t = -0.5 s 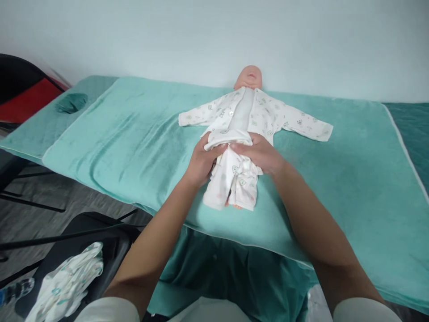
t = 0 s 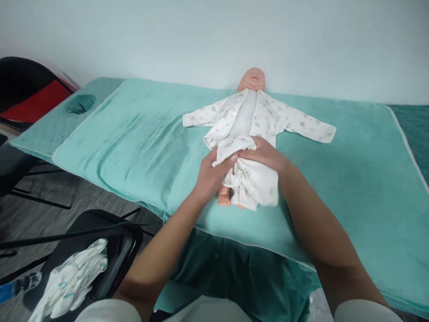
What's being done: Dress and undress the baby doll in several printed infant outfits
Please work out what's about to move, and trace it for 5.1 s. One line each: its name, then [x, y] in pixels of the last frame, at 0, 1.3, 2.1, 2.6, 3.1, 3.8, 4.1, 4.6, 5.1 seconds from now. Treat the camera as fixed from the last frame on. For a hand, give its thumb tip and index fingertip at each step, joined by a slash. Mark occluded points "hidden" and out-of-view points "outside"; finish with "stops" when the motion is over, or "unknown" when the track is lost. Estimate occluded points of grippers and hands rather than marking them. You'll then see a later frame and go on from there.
white printed baby pants: [245, 172] [238, 196] [234, 194] [230, 192] [226, 188] [230, 183] [230, 179] [231, 172] [230, 175]
baby doll: [245, 123] [241, 131] [236, 130] [238, 129] [240, 129] [242, 129] stops
left hand: [235, 155]/[233, 150] [213, 196]/[214, 191] [206, 182]/[207, 184] [207, 171]/[210, 170] [211, 151]/[210, 160] [208, 181]/[209, 192] [206, 157]/[203, 166] [206, 153]/[204, 161] [208, 165]/[208, 173]
right hand: [231, 154]/[227, 150] [225, 180]/[235, 178] [228, 186]/[231, 180] [223, 185]/[230, 180] [225, 185]/[235, 178] [227, 175]/[235, 173] [230, 176]/[234, 171] [235, 154]/[236, 155] [226, 162]/[228, 154]

